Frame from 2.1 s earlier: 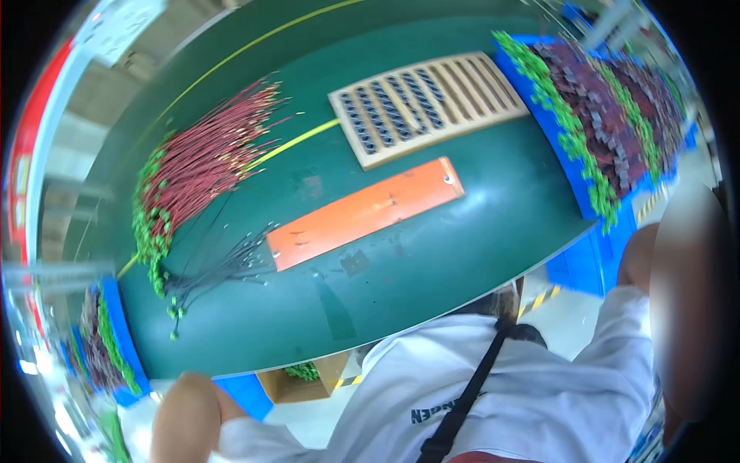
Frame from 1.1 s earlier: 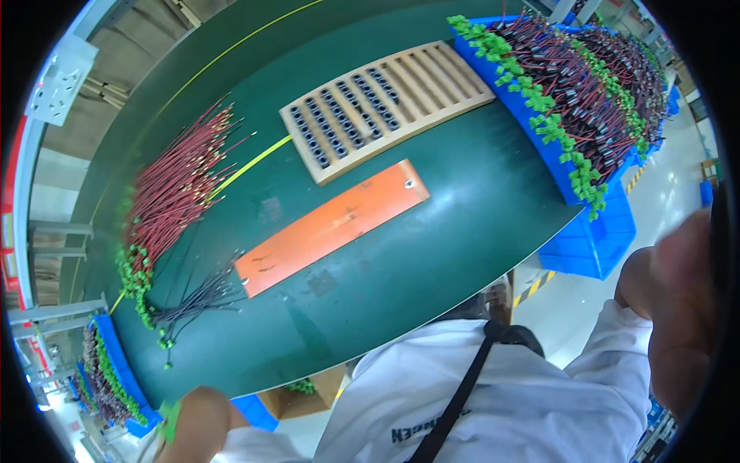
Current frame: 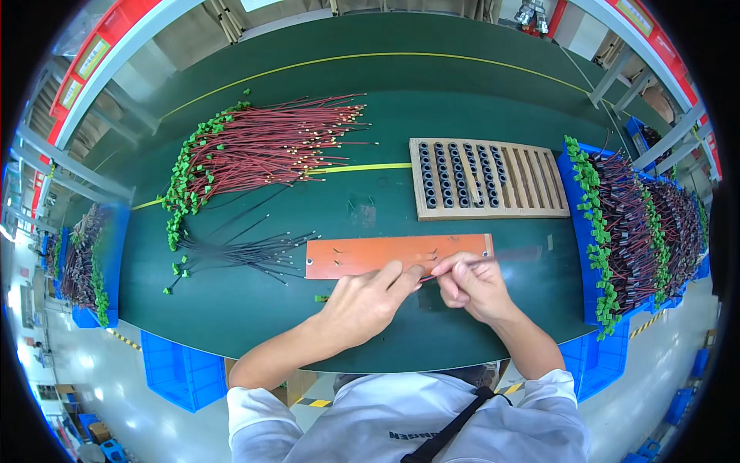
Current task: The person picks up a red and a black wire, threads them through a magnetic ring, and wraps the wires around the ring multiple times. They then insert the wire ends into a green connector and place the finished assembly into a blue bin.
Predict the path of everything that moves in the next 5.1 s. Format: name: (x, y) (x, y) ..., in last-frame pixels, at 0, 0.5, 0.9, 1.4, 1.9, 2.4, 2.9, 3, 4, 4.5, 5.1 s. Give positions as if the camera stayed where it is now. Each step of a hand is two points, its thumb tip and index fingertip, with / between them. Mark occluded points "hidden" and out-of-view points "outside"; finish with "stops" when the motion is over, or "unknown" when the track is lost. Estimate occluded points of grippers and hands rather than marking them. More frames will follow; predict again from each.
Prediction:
red and black wire pair with green connectors: (419, 280) (418, 273) (416, 276) (407, 273) (408, 271) (410, 275) (408, 276) (411, 276) (415, 247) (427, 239) (431, 238)
left hand: (403, 285)/(409, 268) (415, 279)/(421, 278) (409, 280)/(418, 285) (400, 270)/(409, 273) (402, 278)/(406, 265) (404, 286)/(410, 270) (404, 286)/(409, 275) (406, 286)/(409, 276) (314, 290)/(326, 262) (323, 262)/(330, 244) (329, 258)/(331, 237)
right hand: (457, 265)/(434, 264) (451, 258)/(445, 250) (473, 246)/(495, 205) (474, 245)/(494, 205) (468, 248)/(483, 208) (474, 248)/(476, 210) (468, 252)/(469, 215) (457, 264)/(455, 227) (480, 228)/(463, 231) (498, 226)/(479, 229) (495, 226)/(476, 230)

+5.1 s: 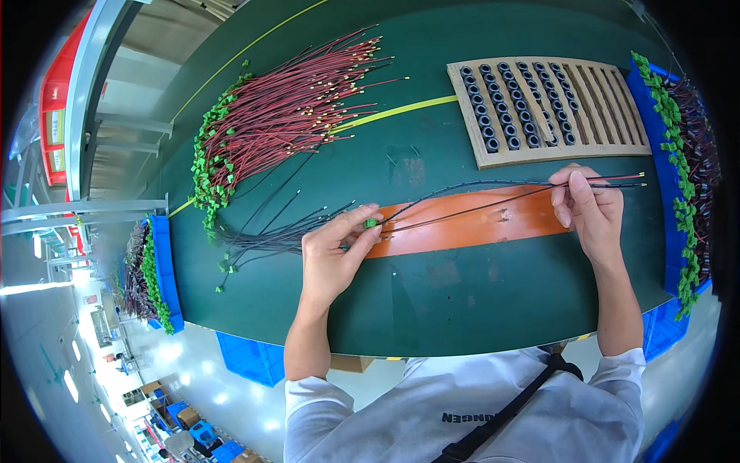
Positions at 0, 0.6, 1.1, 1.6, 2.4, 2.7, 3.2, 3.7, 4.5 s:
red and black wire pair with green connectors: (497, 193) (495, 191) (494, 192) (493, 191) (494, 188) (496, 188) (505, 188) (480, 191) (523, 170)
left hand: (376, 230)/(373, 204) (370, 245)/(368, 224) (364, 255)/(366, 240) (370, 245)/(368, 231) (374, 247)/(370, 235) (378, 246)/(371, 235) (436, 236)/(439, 197) (490, 196)/(493, 191) (524, 176)/(531, 181)
right hand: (576, 175)/(552, 179) (565, 166)/(543, 176) (562, 164)/(541, 173) (569, 156)/(546, 167) unknown

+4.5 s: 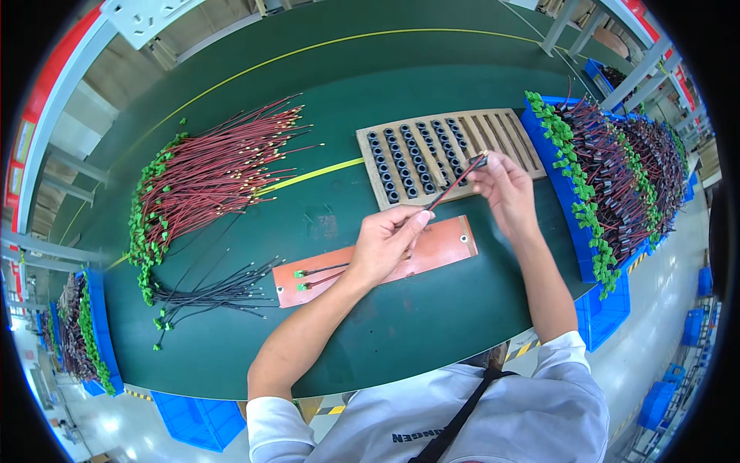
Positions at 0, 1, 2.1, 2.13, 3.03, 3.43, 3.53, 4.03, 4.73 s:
red and black wire pair with green connectors: (423, 212) (408, 234) (393, 243) (391, 244) (372, 229) (377, 232) (374, 231) (371, 230) (368, 236)
dark cylindrical magnetic ring: (479, 161) (424, 224) (412, 229) (410, 230) (391, 229) (392, 230) (391, 228) (389, 227) (389, 234)
left hand: (424, 216)/(431, 220) (393, 200)/(409, 188) (366, 216)/(378, 193) (361, 217)/(372, 194) (380, 239)/(373, 226) (381, 244)/(380, 235) (381, 241)/(380, 234) (379, 237)/(376, 230) (382, 248)/(378, 239)
right hand: (493, 157)/(478, 155) (432, 224)/(417, 210) (396, 235)/(398, 233) (394, 234)/(397, 233) (386, 213)/(393, 227) (386, 211)/(391, 225) (385, 211)/(390, 225) (384, 208)/(391, 225) (384, 217)/(386, 231)

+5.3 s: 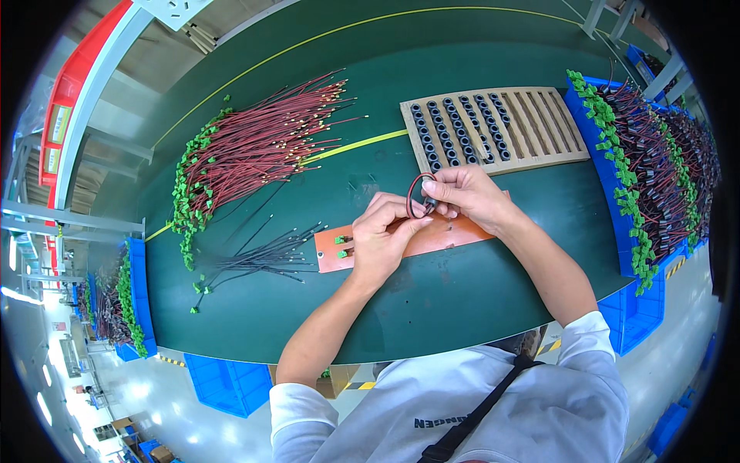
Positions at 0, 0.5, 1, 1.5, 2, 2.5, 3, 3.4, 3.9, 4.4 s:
red and black wire pair with green connectors: (412, 208) (416, 209) (402, 205) (411, 209) (421, 240) (425, 241) (422, 233) stops
dark cylindrical magnetic ring: (430, 204) (432, 208) (422, 199) (428, 200) (436, 233) (440, 228) (439, 229) stops
left hand: (422, 218)/(416, 214) (429, 219)/(426, 213) (422, 214)/(413, 209) (428, 215)/(426, 188) (434, 229)/(440, 223) (439, 228)/(442, 229) (442, 234)/(445, 233) (433, 249)/(430, 222) (420, 239)/(423, 222) (418, 232)/(422, 216)
right hand: (425, 184)/(426, 200) (422, 197)/(423, 197) (430, 188)/(424, 187) (447, 188)/(442, 186) (462, 209)/(452, 210) (455, 215)/(447, 221) (452, 213)/(443, 212) (457, 215)/(455, 217) (460, 219)/(456, 215) (460, 221)/(458, 219)

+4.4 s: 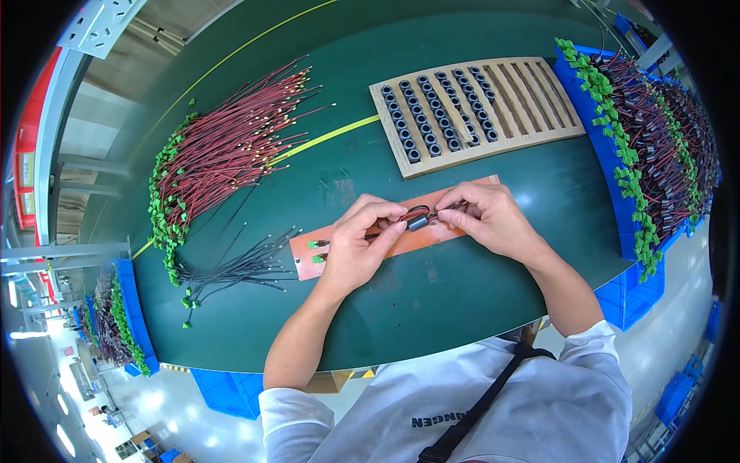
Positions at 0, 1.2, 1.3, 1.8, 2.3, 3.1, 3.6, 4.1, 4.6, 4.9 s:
red and black wire pair with green connectors: (402, 222) (407, 226) (406, 226) (404, 231) (400, 231) (396, 230) (400, 229) (397, 227) (397, 228) (387, 232)
left hand: (401, 227)/(402, 210) (402, 232)/(415, 213) (401, 231)/(418, 214) (406, 244)/(413, 223) (417, 234)/(412, 191) (413, 237)/(407, 201) (416, 233)/(413, 204) (417, 230)/(413, 213) (419, 235)/(416, 207) (327, 255)/(315, 245)
right hand: (446, 212)/(444, 210) (450, 212)/(450, 208) (450, 212)/(448, 208) (451, 212)/(449, 209) (444, 218)/(444, 215) (467, 204)/(466, 201) (462, 214)/(458, 204) (456, 198)/(436, 206) (455, 199)/(438, 205) (450, 205)/(441, 209)

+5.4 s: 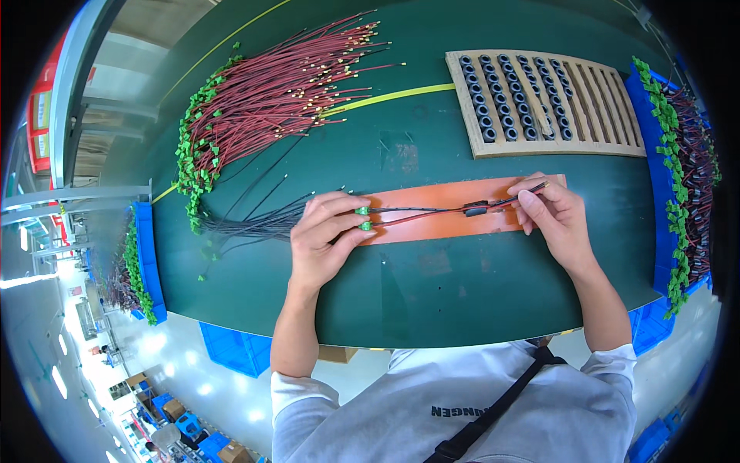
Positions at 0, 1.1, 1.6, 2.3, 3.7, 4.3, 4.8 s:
red and black wire pair with green connectors: (446, 211) (448, 208) (449, 211) (468, 224) (453, 217) stops
left hand: (371, 234)/(365, 221) (360, 217)/(359, 206) (432, 197)/(442, 185) (485, 207)/(487, 208) (455, 180)/(462, 173) (451, 216)/(458, 204) (450, 220)/(454, 207)
right hand: (524, 194)/(510, 194) (526, 192)/(510, 194) (523, 194)/(508, 192) (506, 193)/(504, 201) (505, 202)/(520, 206) (509, 200)/(527, 205) (510, 199)/(528, 204)

